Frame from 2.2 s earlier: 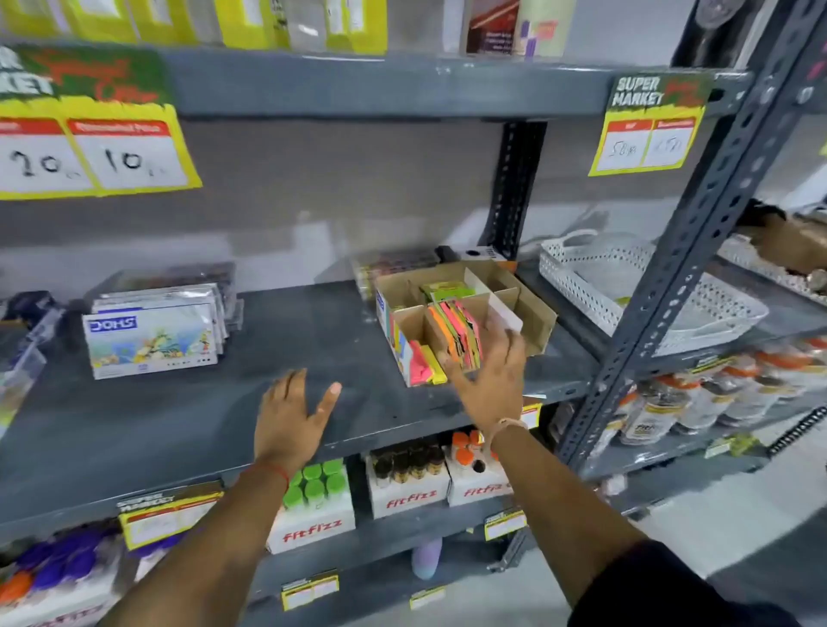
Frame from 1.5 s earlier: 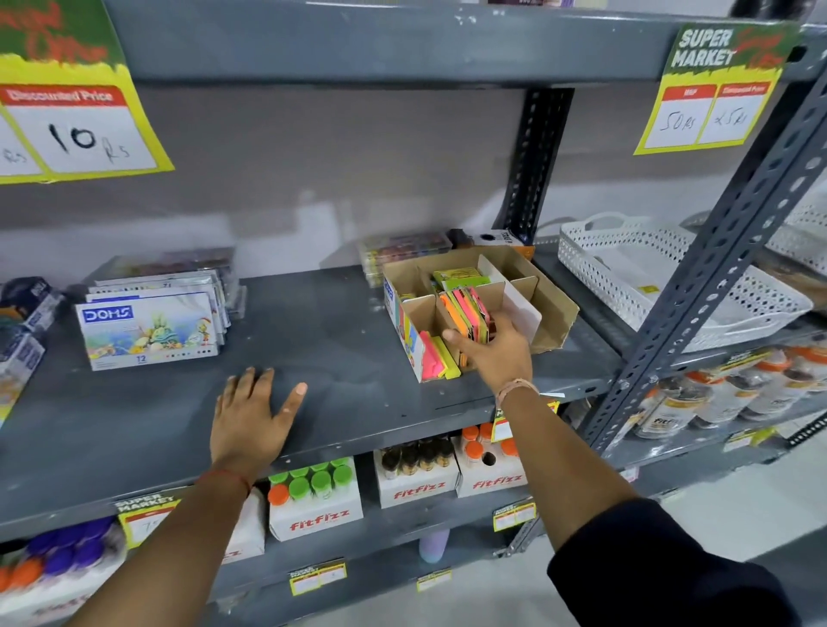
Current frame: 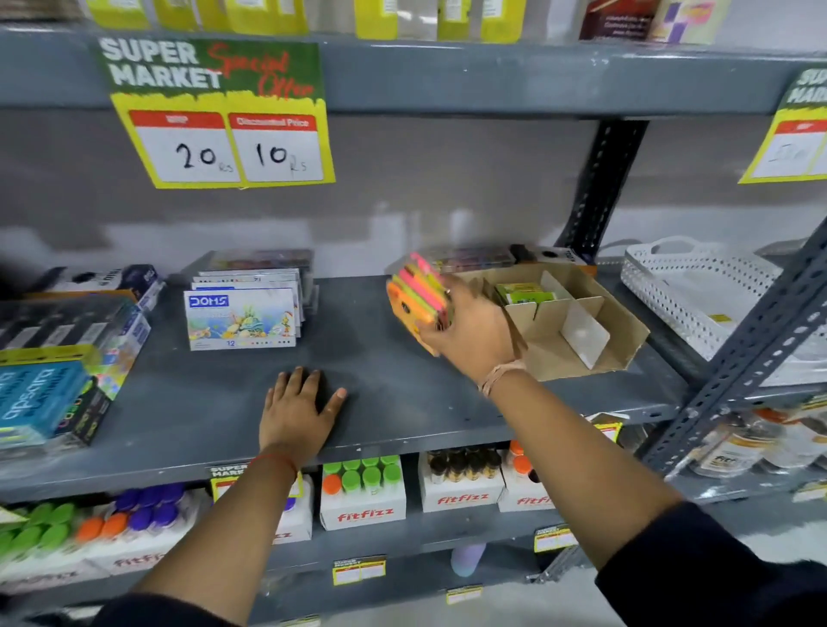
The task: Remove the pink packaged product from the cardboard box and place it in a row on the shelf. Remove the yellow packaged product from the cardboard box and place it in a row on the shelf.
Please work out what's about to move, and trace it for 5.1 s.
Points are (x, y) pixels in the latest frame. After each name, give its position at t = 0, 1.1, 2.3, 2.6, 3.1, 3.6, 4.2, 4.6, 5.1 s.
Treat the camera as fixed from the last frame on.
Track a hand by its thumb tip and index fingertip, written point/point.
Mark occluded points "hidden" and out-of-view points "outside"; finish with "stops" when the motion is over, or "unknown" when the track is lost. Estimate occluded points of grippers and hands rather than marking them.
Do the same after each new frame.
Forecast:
pink sticky note pack: (428, 277) (411, 359) (336, 341) stops
yellow sticky note pack: hidden hidden (428, 363) (423, 363) (414, 353) (338, 375) (345, 398) (345, 398) hidden
orange sticky note pack: hidden hidden hidden hidden hidden (411, 384) (422, 365) (373, 345) (353, 398)
left hand: (339, 389)/(317, 368) (333, 397)/(309, 364) (318, 397)/(295, 365) (317, 396)/(294, 366) (305, 399)/(287, 369) (291, 397)/(279, 367) stops
right hand: (422, 319)/(437, 281) (428, 380)/(410, 328) (375, 324)/(367, 306) (436, 393)/(413, 344) (426, 385)/(416, 359) (354, 403)/(340, 368) (441, 397)/(421, 349) (386, 375)/(372, 330) (402, 389)/(377, 338)

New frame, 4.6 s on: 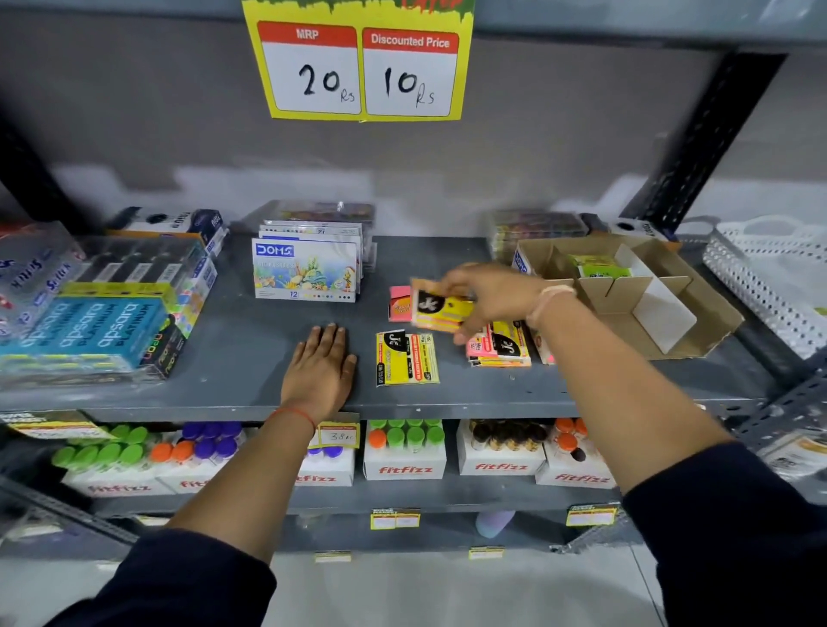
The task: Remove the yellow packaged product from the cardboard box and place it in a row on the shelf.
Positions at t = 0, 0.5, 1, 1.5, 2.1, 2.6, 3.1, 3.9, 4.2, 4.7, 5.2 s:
orange sticky note pack: (441, 308) (412, 359) stops
pink sticky note pack with yellow label: (498, 341) (498, 341) (479, 308) (416, 297) stops
yellow sticky note pack: hidden hidden (489, 342) (489, 342) (497, 336) (488, 324) (496, 280) (488, 262) (479, 282) (490, 334) (497, 324)
right hand: (454, 340)/(440, 292) (465, 355)/(441, 301) (491, 336)/(469, 298) (425, 323)/(411, 292) (496, 350)/(472, 306) (497, 350)/(477, 311) (501, 263)/(481, 277) (498, 257)/(499, 261) (491, 284)/(489, 286) (506, 352)/(500, 346) (427, 389)/(413, 333)

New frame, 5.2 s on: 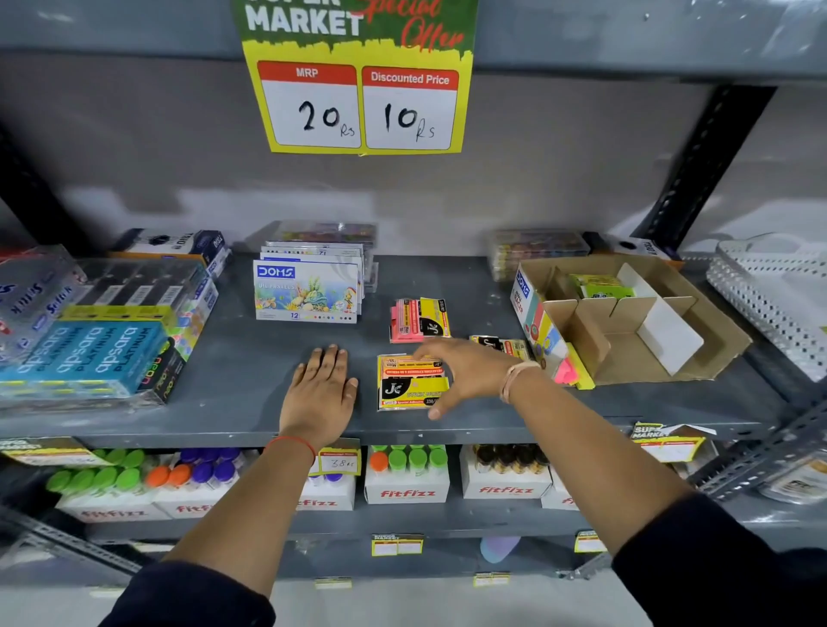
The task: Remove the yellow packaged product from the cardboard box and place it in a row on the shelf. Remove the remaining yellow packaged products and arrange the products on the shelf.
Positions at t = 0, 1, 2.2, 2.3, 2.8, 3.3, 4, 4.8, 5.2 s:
orange sticky note pack: (413, 381) (410, 380) (408, 372) (409, 374) (405, 375) (404, 375) (479, 309) (475, 310) (472, 311)
yellow sticky note pack: (499, 349) (499, 349) (499, 349) (499, 349) (499, 349) (499, 349) (499, 349) (470, 326) (402, 377)
right hand: (428, 414)/(414, 355) (424, 411)/(413, 358) (428, 366)/(425, 351) (426, 361)/(428, 338) (448, 346)/(450, 316) (417, 407)/(412, 366) (498, 310)/(481, 302) (480, 369)/(466, 305) (404, 412)/(398, 356)

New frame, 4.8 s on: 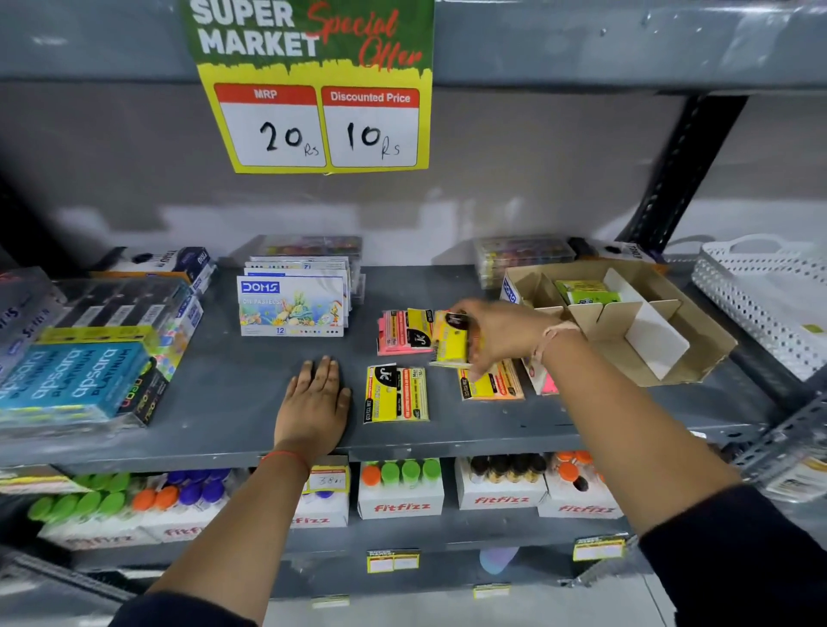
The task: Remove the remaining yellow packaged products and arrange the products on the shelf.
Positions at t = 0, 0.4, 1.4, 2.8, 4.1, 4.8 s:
yellow sticky note pack: (454, 339) (388, 391) stops
orange sticky note pack with yellow label: (491, 381) (491, 381) (465, 313) (459, 383) (619, 355) (606, 361)
right hand: (467, 380)/(452, 316) (392, 427)/(386, 369) (489, 334)/(475, 316) (486, 414)/(446, 360) (631, 377)/(590, 325) (610, 381)/(594, 352)

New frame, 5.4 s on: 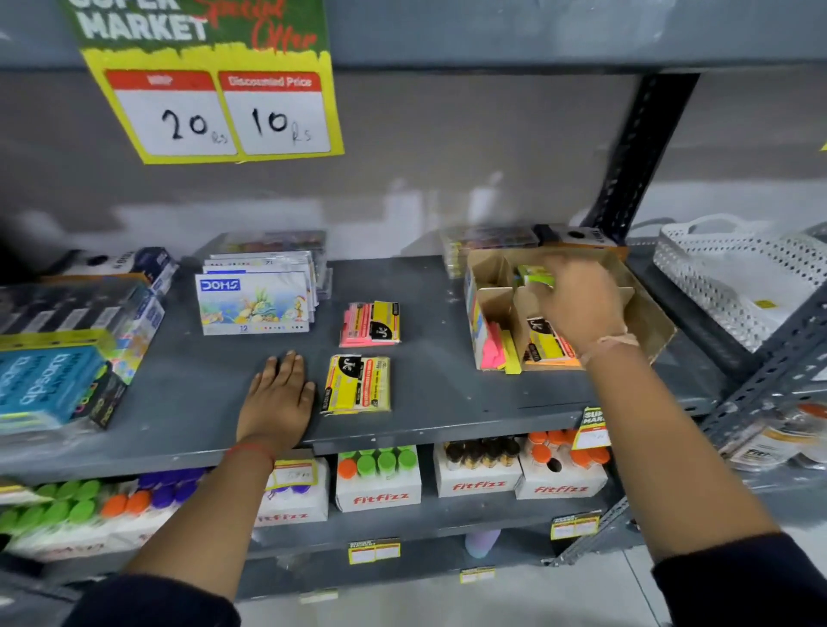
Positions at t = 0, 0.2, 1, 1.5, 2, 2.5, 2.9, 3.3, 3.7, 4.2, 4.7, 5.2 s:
pink sticky note pack with yellow label: (371, 322) (371, 322) (371, 322) (371, 322) (371, 322) (367, 323) (369, 326) (390, 303) (567, 314) (550, 326) stops
yellow sticky note pack: (357, 383) (357, 383) (469, 297) (551, 331) (554, 335) (554, 335) (554, 335) (554, 335) (554, 335) hidden hidden hidden
right hand: (536, 281)/(534, 263) (370, 407)/(359, 334) (481, 335)/(475, 261) (579, 357)/(545, 303) (573, 343)/(549, 301) (369, 358)/(366, 293) (378, 353)/(367, 312) (404, 336)/(396, 261) (594, 346)/(551, 294) (567, 353)/(540, 300) (563, 355)/(539, 306) (552, 361)/(538, 305)

